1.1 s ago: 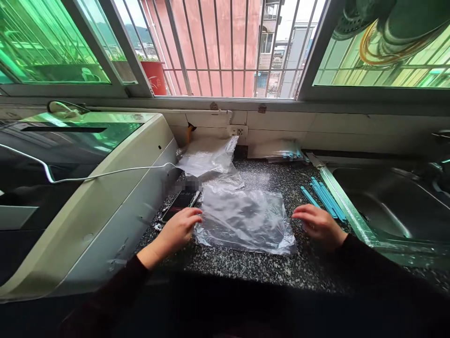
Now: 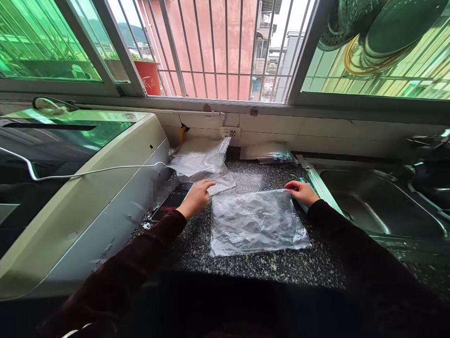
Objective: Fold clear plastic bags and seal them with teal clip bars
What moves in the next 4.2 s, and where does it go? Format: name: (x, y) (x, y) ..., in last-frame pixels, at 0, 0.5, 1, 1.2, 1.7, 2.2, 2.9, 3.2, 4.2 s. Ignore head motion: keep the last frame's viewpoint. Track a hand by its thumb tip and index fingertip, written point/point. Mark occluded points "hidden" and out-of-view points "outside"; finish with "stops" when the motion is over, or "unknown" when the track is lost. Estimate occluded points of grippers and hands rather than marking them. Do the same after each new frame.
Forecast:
clear plastic bag: (257, 223) (260, 225) (252, 239) (248, 247) (251, 246) (253, 244) (249, 241) (250, 236) (252, 214)
left hand: (209, 192)/(219, 187) (232, 222)/(234, 218) (226, 211)/(228, 213) (216, 231)/(216, 234) (218, 234)/(223, 232) (216, 259)/(226, 252) (206, 258)/(217, 258) (204, 259)/(215, 256) (223, 227)/(219, 236)
right hand: (285, 188)/(284, 189) (277, 193)/(276, 195) (279, 231)/(282, 236) (263, 212)/(267, 218) (272, 229)/(271, 231) (264, 200)/(264, 203) (280, 240)/(271, 228) (278, 239)/(269, 234) (276, 230)/(286, 243)

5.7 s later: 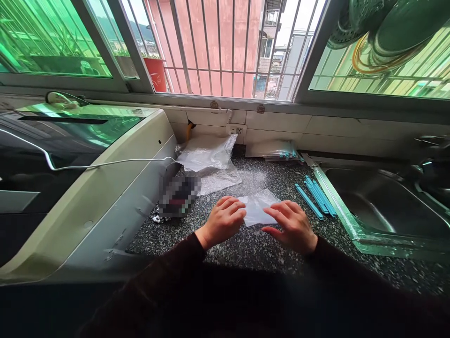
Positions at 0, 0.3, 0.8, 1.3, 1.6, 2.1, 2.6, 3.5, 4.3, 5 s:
clear plastic bag: (257, 208) (264, 196) (250, 218) (253, 210) (255, 211) (254, 229) (247, 199) (254, 180) (250, 192) (254, 214)
left hand: (241, 215)/(246, 217) (248, 195)/(243, 194) (244, 179)/(235, 188) (243, 179)/(236, 187) (233, 177)/(231, 186) (245, 188)/(239, 195) (229, 173)/(225, 180) (236, 185)/(229, 192) (228, 202)/(234, 199) (232, 228)/(238, 217)
right hand: (263, 227)/(264, 212) (275, 190)/(274, 192) (269, 188)/(275, 194) (268, 188)/(269, 195) (265, 196)/(272, 203) (260, 211)/(265, 215) (272, 190)/(274, 195) (274, 191)/(276, 197) (275, 205)/(270, 197) (279, 216)/(273, 218)

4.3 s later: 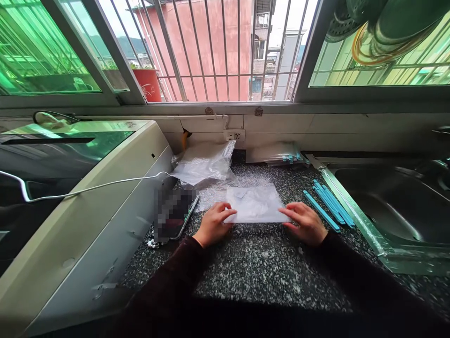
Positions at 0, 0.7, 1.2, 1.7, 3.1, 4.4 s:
clear plastic bag: (255, 204) (261, 229) (261, 214) (259, 214) (257, 204) (263, 266)
left hand: (231, 217)/(237, 213) (237, 249)/(243, 235) (233, 219)/(231, 228) (232, 219)/(228, 228) (235, 192)/(233, 193) (276, 246)/(263, 254)
right hand: (284, 218)/(278, 209) (290, 231)/(282, 233) (285, 214)/(291, 225) (281, 214)/(286, 209) (276, 215)/(282, 224) (271, 222)/(273, 226)

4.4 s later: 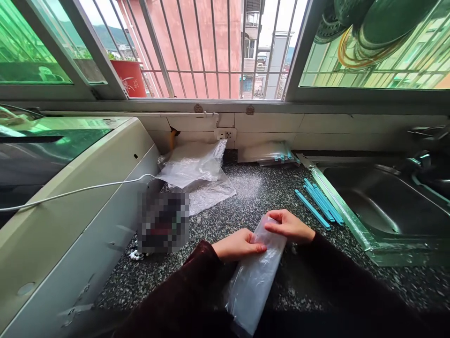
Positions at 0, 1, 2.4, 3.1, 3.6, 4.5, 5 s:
clear plastic bag: (257, 272) (248, 238) (239, 239) (236, 246) (236, 247) (233, 251) (238, 255)
teal clip bar: (312, 208) (312, 208) hidden (245, 209) (248, 211) stops
left hand: (270, 250)/(256, 258) (257, 221)/(257, 223) (240, 209)/(238, 207) (242, 214)/(243, 209) (243, 217)/(243, 212) (231, 198)/(239, 211) (231, 200)/(235, 210)
right hand: (265, 225)/(267, 229) (265, 201)/(259, 194) unknown

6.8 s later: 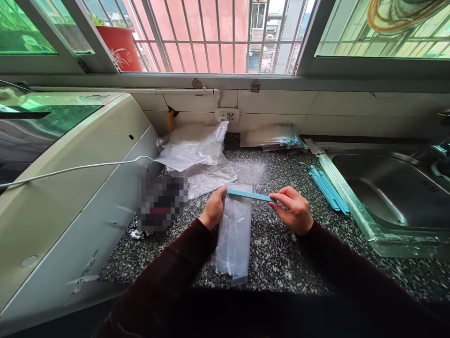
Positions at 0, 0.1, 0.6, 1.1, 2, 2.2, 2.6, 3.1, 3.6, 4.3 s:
clear plastic bag: (235, 234) (234, 235) (235, 237) (235, 234) (235, 229) (234, 223) (240, 235) stops
teal clip bar: (250, 195) (250, 195) (252, 193) (278, 189) (277, 193) (282, 189) (277, 195) (272, 198) (273, 198) (260, 193)
right hand: (271, 201)/(269, 196) (270, 201)/(268, 198) (272, 199)/(271, 198) (279, 192)/(280, 189) (273, 195)/(275, 192) (278, 189)/(281, 187) (273, 194)/(275, 192) (268, 202)/(270, 196) (272, 203)/(271, 196) (273, 203)/(272, 196)

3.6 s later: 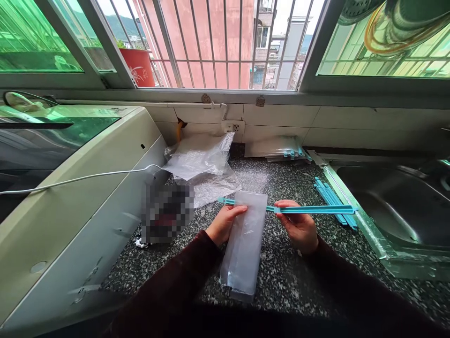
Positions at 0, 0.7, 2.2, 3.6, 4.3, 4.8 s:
clear plastic bag: (244, 245) (245, 245) (238, 243) (245, 251) (254, 246) (242, 222)
teal clip bar: (278, 209) (265, 204) (246, 202) (254, 210) (259, 207) (233, 188)
left hand: (250, 208)/(252, 211) (252, 210)/(253, 212) (234, 195)/(233, 204) (244, 201)/(238, 213) (263, 226)/(259, 228) (241, 200)/(240, 197)
right hand: (278, 215)/(277, 208) (279, 215)/(278, 208) (273, 217)/(272, 210) (270, 218)/(272, 223) (275, 210)/(277, 212) (251, 237)/(259, 243)

